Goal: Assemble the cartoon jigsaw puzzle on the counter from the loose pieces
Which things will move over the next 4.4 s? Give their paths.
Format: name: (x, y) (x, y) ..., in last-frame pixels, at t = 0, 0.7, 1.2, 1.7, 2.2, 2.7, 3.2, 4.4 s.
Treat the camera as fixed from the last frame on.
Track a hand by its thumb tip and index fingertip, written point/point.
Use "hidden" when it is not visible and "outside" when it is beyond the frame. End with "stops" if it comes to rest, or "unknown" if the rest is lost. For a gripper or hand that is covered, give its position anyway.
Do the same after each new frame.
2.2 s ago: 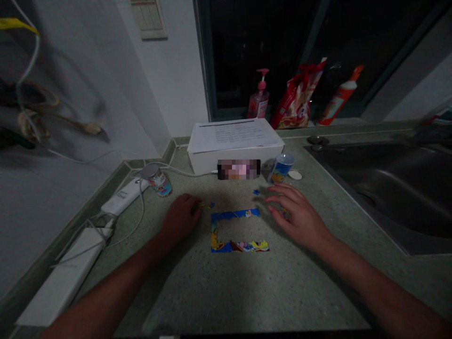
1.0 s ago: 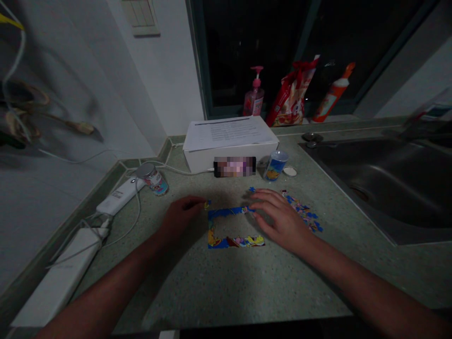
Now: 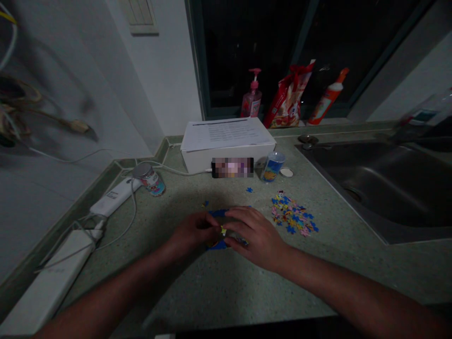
yellow puzzle piece: (223, 232) (225, 230) (243, 213) (252, 207) (259, 227) (256, 233) stops
left hand: (222, 230)/(215, 230) (226, 230)/(217, 230) (204, 210)/(203, 211) stops
right hand: (226, 238)/(223, 229) (229, 233)/(225, 227) (248, 215)/(245, 210) (256, 209)/(254, 203) (265, 230)/(261, 226) (262, 235)/(258, 232) (262, 236)/(258, 232) (258, 236)/(256, 234)

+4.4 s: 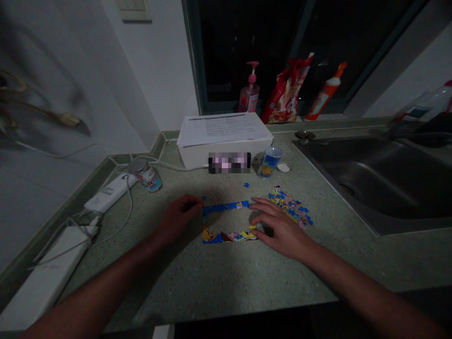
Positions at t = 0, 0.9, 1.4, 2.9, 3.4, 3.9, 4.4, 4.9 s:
left hand: (201, 205)/(201, 206) (202, 207)/(201, 210) (201, 213)/(198, 219) (200, 218)/(195, 229) (198, 214)/(203, 215) (191, 198)/(192, 201) stops
right hand: (254, 230)/(253, 228) (259, 228)/(254, 231) (262, 227)/(256, 231) (263, 228)/(262, 232) (263, 227)/(262, 231) (266, 213)/(263, 213) (251, 188)/(247, 188) (250, 187)/(247, 187)

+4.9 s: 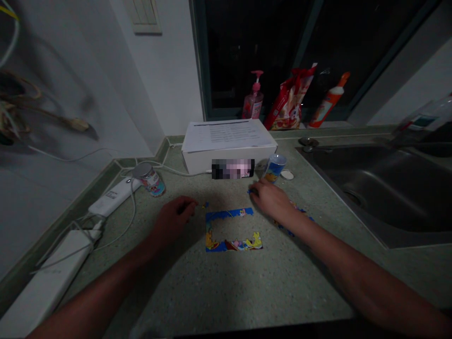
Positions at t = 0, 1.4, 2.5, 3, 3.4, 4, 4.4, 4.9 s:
blue puzzle piece: (250, 191) (250, 192) (231, 212) (219, 225) (217, 224) (221, 223) (234, 213) (255, 210)
left hand: (195, 205)/(196, 207) (196, 206)/(198, 207) (210, 217)/(211, 217) (214, 225)/(213, 231) (215, 225)/(212, 230) (215, 223)/(212, 227) (208, 214)/(206, 216) (208, 214)/(206, 216)
right hand: (254, 193)/(250, 194) (252, 194)/(247, 193) (234, 213)/(228, 212) (223, 228)/(219, 224) (223, 228)/(218, 222) (225, 227)/(222, 221) (236, 214)/(234, 209) (260, 213)/(257, 209)

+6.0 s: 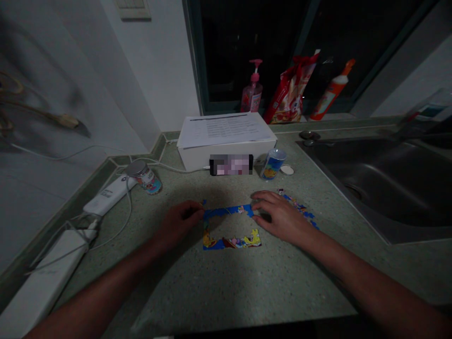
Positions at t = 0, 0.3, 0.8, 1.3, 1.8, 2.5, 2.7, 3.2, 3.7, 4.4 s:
blue and yellow puzzle piece: (204, 202) (204, 202) (204, 202) (204, 202) (204, 202) (204, 201) (205, 202) (203, 201) (202, 200) (222, 228)
left hand: (205, 212)/(203, 213) (204, 212)/(203, 213) (203, 211)/(202, 212) (203, 211)/(202, 212) (201, 209)/(201, 210) (201, 204)/(204, 196) (202, 203)/(204, 199) (198, 203)/(201, 202) (198, 202)/(203, 197) (225, 234)/(218, 230)
right hand: (256, 215)/(252, 213) (256, 215)/(253, 216) (258, 209)/(247, 205) (257, 210)/(247, 207) (257, 210)/(247, 207) (256, 210)/(246, 205) (257, 209)/(247, 204) (258, 209)/(248, 203) (256, 208)/(246, 202) (225, 243)/(223, 223)

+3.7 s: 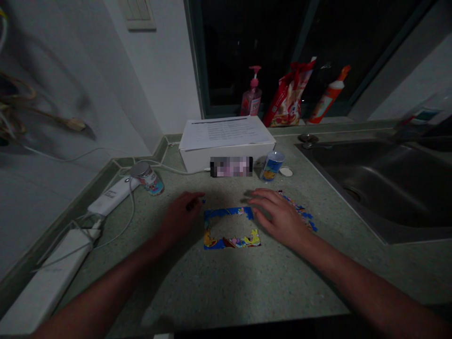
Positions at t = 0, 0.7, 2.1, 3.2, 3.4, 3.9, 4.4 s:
blue and yellow puzzle piece: (203, 201) (223, 228) (227, 231) (245, 216) (256, 216) (254, 223) (253, 223)
left hand: (199, 203)/(204, 198) (225, 234)/(218, 230) (226, 234)/(221, 231) (214, 217)/(211, 216) (209, 213)/(206, 212) stops
right hand: (256, 209)/(246, 203) (225, 242)/(224, 223) (231, 235)/(227, 229) (251, 217)/(247, 212) (262, 217)/(257, 212) (258, 224)/(254, 222) (258, 225)/(254, 223)

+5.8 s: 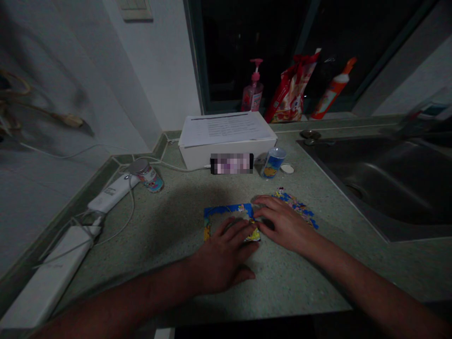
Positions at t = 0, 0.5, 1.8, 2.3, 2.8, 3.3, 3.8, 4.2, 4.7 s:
left hand: (255, 281)/(259, 246) (254, 273)/(255, 245) (238, 248)/(241, 235) (239, 244)/(244, 233) (241, 243)/(246, 233) (251, 239)/(251, 230) stops

